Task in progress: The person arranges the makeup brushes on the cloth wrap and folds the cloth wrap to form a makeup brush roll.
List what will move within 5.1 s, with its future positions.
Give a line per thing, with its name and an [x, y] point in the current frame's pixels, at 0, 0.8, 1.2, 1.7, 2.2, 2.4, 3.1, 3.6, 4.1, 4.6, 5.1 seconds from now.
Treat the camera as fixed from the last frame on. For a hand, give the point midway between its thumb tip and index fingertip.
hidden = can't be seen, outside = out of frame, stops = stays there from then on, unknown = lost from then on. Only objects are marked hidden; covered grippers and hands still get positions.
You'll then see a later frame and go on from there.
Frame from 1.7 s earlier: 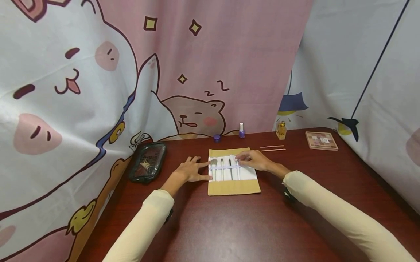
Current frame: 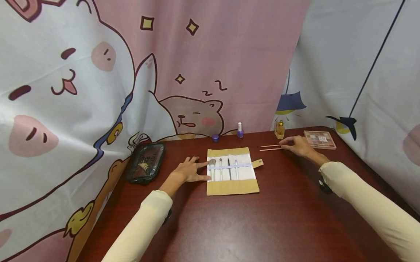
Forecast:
thin pink makeup brush: [271, 149] [271, 150] [273, 152] [276, 153] [279, 145] [273, 145] [249, 147] [242, 152] [242, 158] [242, 165] [243, 169]
right hand: [286, 145] [285, 151] [288, 151] [290, 148] [285, 132] [278, 130] [252, 138] [245, 141] [245, 146] [245, 155] [246, 161]

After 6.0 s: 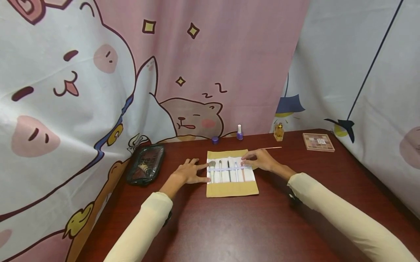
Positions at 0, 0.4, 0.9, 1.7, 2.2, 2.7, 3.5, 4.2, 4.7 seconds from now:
thin pink makeup brush: [270, 148] [270, 148] [270, 148] [269, 147] [270, 149] [270, 152] [270, 146] [261, 145] [253, 148]
right hand: [248, 161] [258, 154] [276, 144] [284, 146] [284, 149] [285, 152] [279, 135] [265, 134] [256, 137]

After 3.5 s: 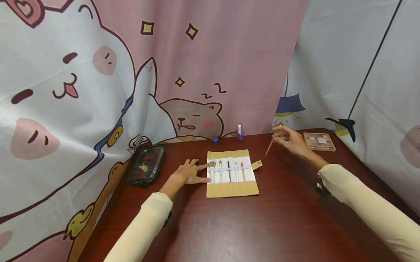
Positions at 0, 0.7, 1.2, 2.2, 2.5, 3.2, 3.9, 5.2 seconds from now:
thin pink makeup brush: [270, 146] [261, 145] [253, 148] [246, 153] [246, 158] [247, 169] [248, 172] [247, 164]
right hand: [279, 135] [264, 133] [256, 137] [249, 145] [249, 149] [250, 161] [250, 168] [248, 190]

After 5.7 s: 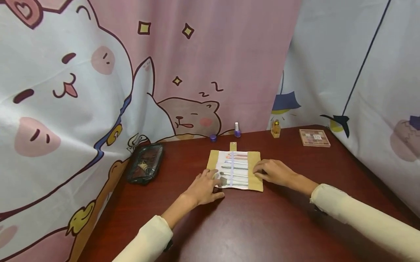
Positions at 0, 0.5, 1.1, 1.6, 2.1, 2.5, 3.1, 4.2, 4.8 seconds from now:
thin pink makeup brush: [238, 155] [235, 156] [237, 162] [239, 163] [241, 165] [241, 165] hidden hidden hidden
left hand: [228, 191] [221, 189] [219, 180] [220, 171] [221, 170] [226, 181] [225, 175] [230, 160] [237, 159]
right hand: [259, 175] [261, 185] [263, 175] [262, 167] [262, 168] [258, 170] [257, 173] [241, 166] [240, 166]

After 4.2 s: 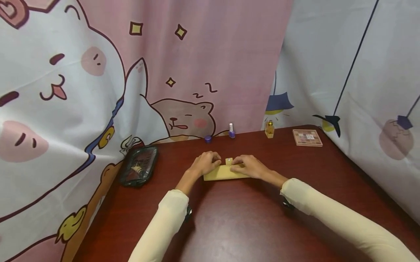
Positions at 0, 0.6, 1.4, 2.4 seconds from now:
left hand: [225, 161] [231, 159] [233, 162] [234, 166]

